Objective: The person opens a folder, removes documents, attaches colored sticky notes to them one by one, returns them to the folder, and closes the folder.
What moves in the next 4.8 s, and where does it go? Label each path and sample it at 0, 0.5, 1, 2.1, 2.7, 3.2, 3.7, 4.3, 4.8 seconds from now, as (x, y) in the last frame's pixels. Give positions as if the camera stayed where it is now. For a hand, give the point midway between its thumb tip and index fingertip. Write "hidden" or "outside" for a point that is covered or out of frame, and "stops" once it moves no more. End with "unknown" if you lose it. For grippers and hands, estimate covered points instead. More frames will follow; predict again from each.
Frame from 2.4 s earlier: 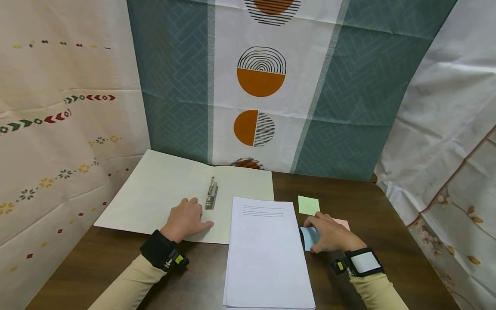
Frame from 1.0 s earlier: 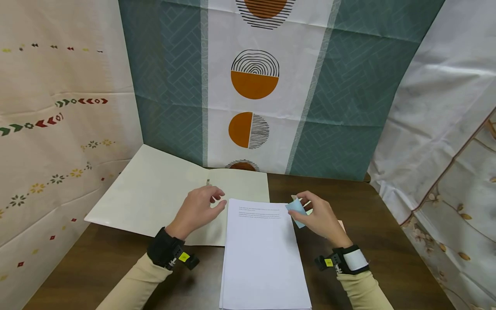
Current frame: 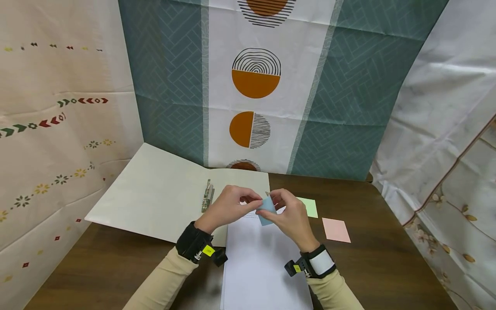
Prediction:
blue sticky note: (266, 210) (262, 213) (255, 212) (268, 195) (249, 203) (256, 215) (263, 202) (260, 203) (257, 212)
left hand: (259, 203) (256, 206) (247, 204) (249, 201) (235, 206) (242, 216) (249, 210) (248, 211) (242, 218)
right hand: (262, 205) (258, 208) (267, 198) (274, 195) (267, 198) (259, 211) (270, 199) (268, 202) (262, 204)

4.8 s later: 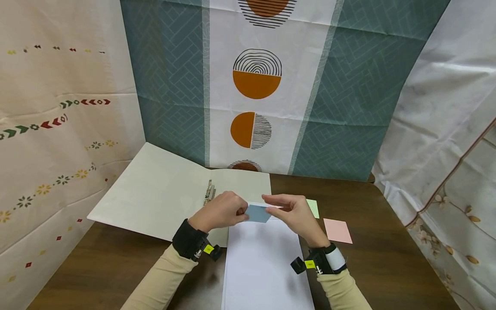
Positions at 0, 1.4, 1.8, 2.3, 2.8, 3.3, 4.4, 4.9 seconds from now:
blue sticky note: (258, 213) (262, 198) (259, 199) (258, 201) (259, 214) (267, 206) (272, 199) (274, 197)
blue sticky note: hidden hidden hidden (253, 205) (256, 219) (255, 209) (250, 199) (248, 197)
left hand: (243, 219) (252, 206) (249, 203) (249, 208) (254, 220) (250, 214) (241, 205) (237, 201)
right hand: (263, 205) (268, 197) (266, 196) (262, 198) (255, 207) (263, 201) (272, 205) (275, 203)

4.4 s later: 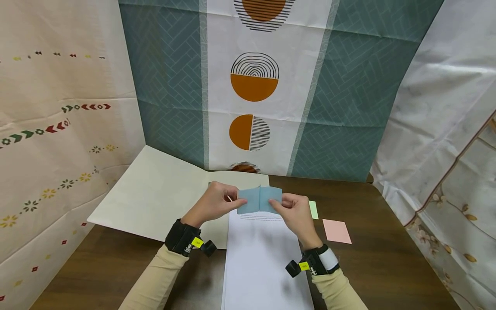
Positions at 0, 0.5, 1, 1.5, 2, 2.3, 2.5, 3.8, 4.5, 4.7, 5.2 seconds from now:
blue sticky note: (270, 200) (272, 198) (279, 193) (279, 193) (278, 194) (276, 196) (276, 196) (275, 195) (272, 195) (267, 196) (263, 202)
blue sticky note: (248, 201) (246, 198) (233, 188) (225, 194) (205, 219) (198, 234) (194, 253) (196, 277) stops
left hand: (239, 206) (236, 202) (221, 192) (214, 198) (195, 219) (188, 232) (186, 249) (200, 258) (227, 220) (231, 213) (234, 203)
right hand: (270, 206) (273, 204) (282, 202) (283, 202) (283, 203) (279, 203) (279, 203) (283, 205) (275, 199) (274, 199) (271, 205)

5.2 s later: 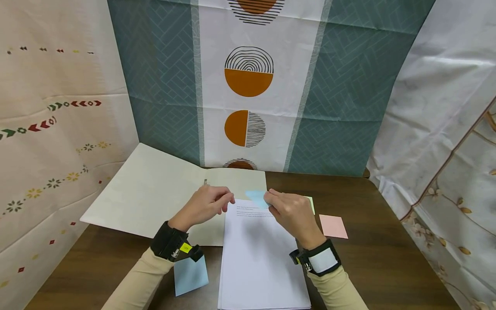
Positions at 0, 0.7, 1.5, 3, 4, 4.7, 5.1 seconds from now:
blue sticky note: (258, 199) (252, 202) (247, 204) (275, 210) (271, 242) (270, 248) (270, 247)
left hand: (229, 200) (239, 200) (231, 197) (260, 201) (256, 234) stops
right hand: (267, 202) (260, 206) (276, 187) (283, 199) (278, 234) (279, 238) (271, 231)

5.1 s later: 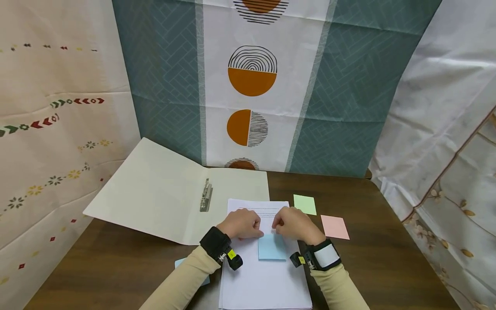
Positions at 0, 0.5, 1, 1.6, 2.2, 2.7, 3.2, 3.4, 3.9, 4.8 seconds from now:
right hand: (273, 230) (277, 237) (273, 235) (280, 239) (280, 239) (280, 238) (279, 237) (279, 234) (287, 210) (297, 204)

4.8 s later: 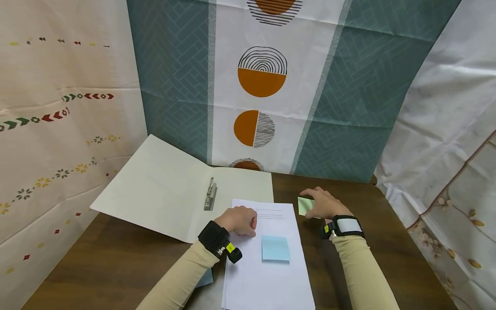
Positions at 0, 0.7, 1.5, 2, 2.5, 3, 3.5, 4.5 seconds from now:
green sticky note: (306, 206) (305, 206) (307, 204) (303, 189) (294, 188) (278, 194) (274, 196) (272, 192)
left hand: (250, 233) (251, 232) (252, 231) (259, 212) (262, 193) (266, 194) (261, 192) (256, 189)
right hand: (302, 206) (303, 208) (305, 206) (300, 189) (290, 187) (271, 193) (274, 189) (280, 192)

